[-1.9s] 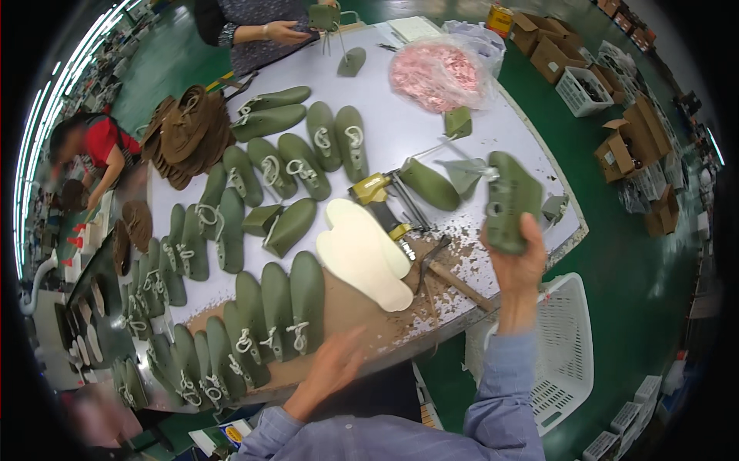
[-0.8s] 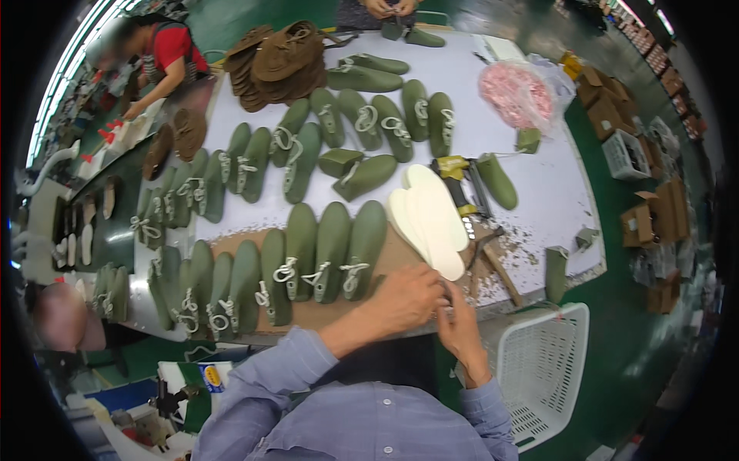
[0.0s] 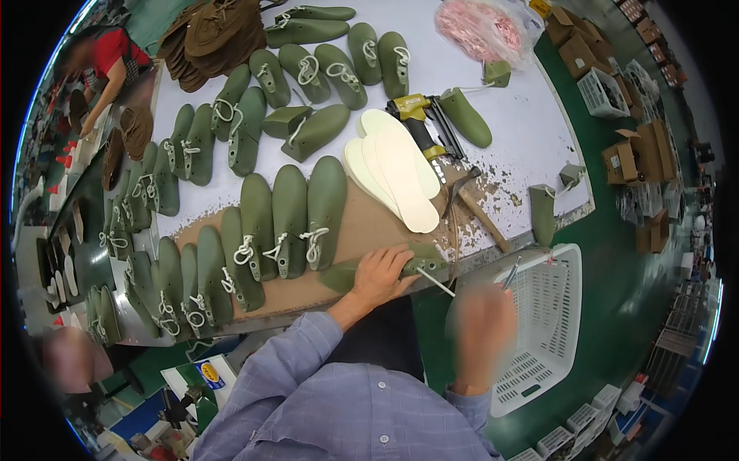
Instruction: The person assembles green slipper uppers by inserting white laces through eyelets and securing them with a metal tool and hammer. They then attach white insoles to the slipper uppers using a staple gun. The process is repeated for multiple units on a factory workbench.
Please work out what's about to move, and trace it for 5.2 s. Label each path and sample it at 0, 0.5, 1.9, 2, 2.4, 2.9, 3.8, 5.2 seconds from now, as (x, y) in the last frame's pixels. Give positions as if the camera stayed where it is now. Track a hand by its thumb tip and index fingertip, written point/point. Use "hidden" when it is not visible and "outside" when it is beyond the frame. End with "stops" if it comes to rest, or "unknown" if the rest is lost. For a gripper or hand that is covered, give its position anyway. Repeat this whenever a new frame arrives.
green shoe last with white cord: (381, 270) (368, 278) (368, 272) (367, 272) (367, 274) (367, 273) (363, 272) (320, 297)
thin metal tool: (509, 278) (505, 290) (409, 274) (407, 273) (407, 260) (424, 243) hidden (388, 298)
left hand: (414, 282)/(409, 251) (401, 309)/(400, 252) (391, 281)/(385, 261) (391, 281)/(385, 261) (391, 282)/(385, 260) (391, 280)/(386, 259) (394, 281)/(389, 260) (385, 307)/(386, 308)
right hand: (516, 288)/(493, 288) (515, 294)/(489, 294) (415, 278)/(425, 279) (413, 278)/(423, 278) (412, 269)/(419, 272) (425, 251)/(423, 249) (412, 275)/(410, 272) (475, 235)/(480, 219)

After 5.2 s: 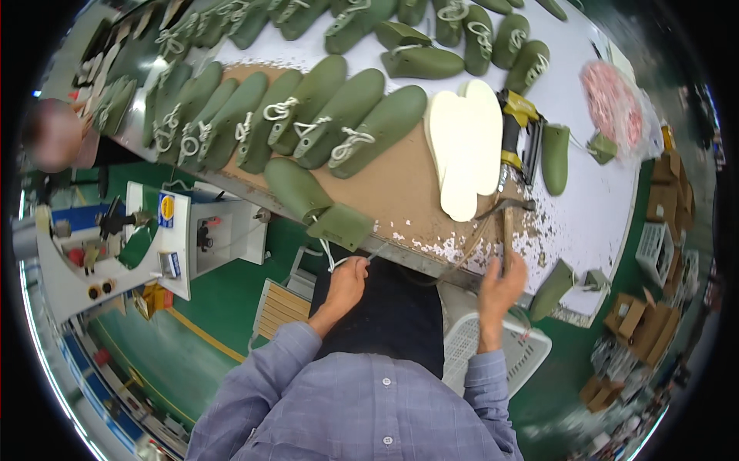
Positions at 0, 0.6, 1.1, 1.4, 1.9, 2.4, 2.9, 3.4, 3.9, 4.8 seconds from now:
green shoe last with white cord: (316, 205) (320, 206) (320, 201) (320, 201) (320, 201) (320, 201) (316, 202) (325, 199) (338, 201) (334, 201)
wooden-handled hammer: (507, 233) (446, 264) (429, 256) (425, 267) (443, 265) (415, 270) (487, 246) stops
thin metal tool: (374, 254) (390, 244) (392, 245) (392, 247) (391, 245) (400, 252) (413, 261) (424, 240) (408, 229) (391, 216)
left hand: (365, 259)/(365, 261) (384, 255)/(384, 260) (387, 256)/(386, 261) (387, 251)/(385, 256) (386, 254)/(381, 258) (387, 258)/(380, 261) (405, 271)/(398, 270) (373, 225)/(376, 194) (362, 226)/(364, 200) (360, 227)/(363, 201)
right hand: (492, 259)/(506, 249) (455, 297)/(458, 277) (439, 293)/(435, 280) (439, 293)/(437, 281) (452, 293)/(453, 278) (434, 299)/(432, 285) (444, 276)/(440, 263) (405, 228)/(390, 228) (429, 232)/(434, 225) (366, 223)/(376, 223)

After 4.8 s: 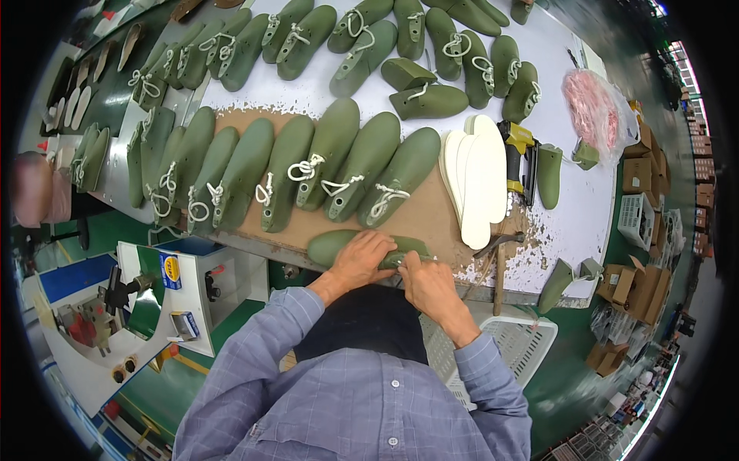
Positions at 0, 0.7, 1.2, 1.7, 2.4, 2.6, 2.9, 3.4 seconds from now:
wooden-handled hammer: (500, 267) (500, 267) (500, 267) (500, 267) (500, 267) (500, 267) (500, 267) (524, 272)
right hand: (403, 268)/(412, 267) (402, 269)/(404, 269) (423, 266)/(425, 262) (422, 263)/(424, 259) (432, 269)/(431, 262) (422, 269)/(422, 260) (447, 269)/(457, 255) (510, 291)/(523, 274)

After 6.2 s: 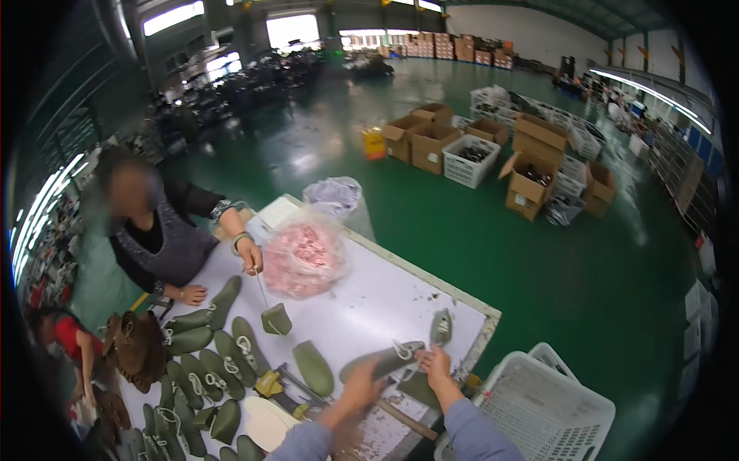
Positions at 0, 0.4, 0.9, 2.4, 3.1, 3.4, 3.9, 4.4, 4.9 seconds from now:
green shoe last with white cord: (423, 385) (309, 425) hidden outside outside outside outside outside outside
left hand: (383, 378)/(377, 358) outside/(282, 438) outside outside outside outside outside outside outside
right hand: (425, 347)/(423, 348) (321, 460)/(326, 459) outside outside outside outside outside outside outside

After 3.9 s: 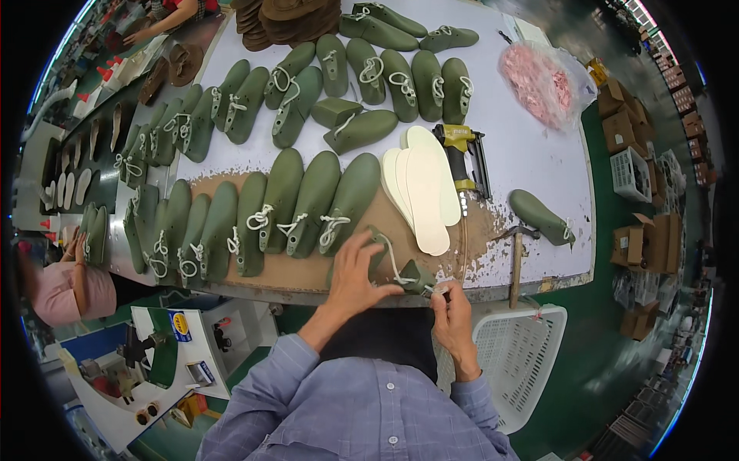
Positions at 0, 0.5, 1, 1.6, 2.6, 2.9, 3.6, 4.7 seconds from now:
green shoe last with white cord: (372, 263) (377, 272) (374, 275) (369, 281) (343, 270) stops
wooden-handled hammer: (516, 258) (516, 258) (516, 258) (516, 258) (516, 258) (516, 258) (516, 258) (442, 312)
thin metal tool: (446, 296) (437, 292) (430, 287) hidden (399, 322) (406, 322) (416, 304) hidden
left hand: (398, 289)/(385, 245) (403, 293)/(401, 252) (406, 292)/(410, 271) (400, 305)/(405, 287) (395, 322)/(403, 318) (396, 320)/(396, 314) (414, 318)/(411, 314) (403, 308)/(399, 310)
right hand: (435, 293)/(437, 291) (418, 281)/(422, 277) (421, 285)/(426, 282) (406, 303)/(416, 303) (399, 324)/(385, 336) (412, 319)/(405, 323) (417, 291)/(416, 289) (459, 325)/(453, 309)

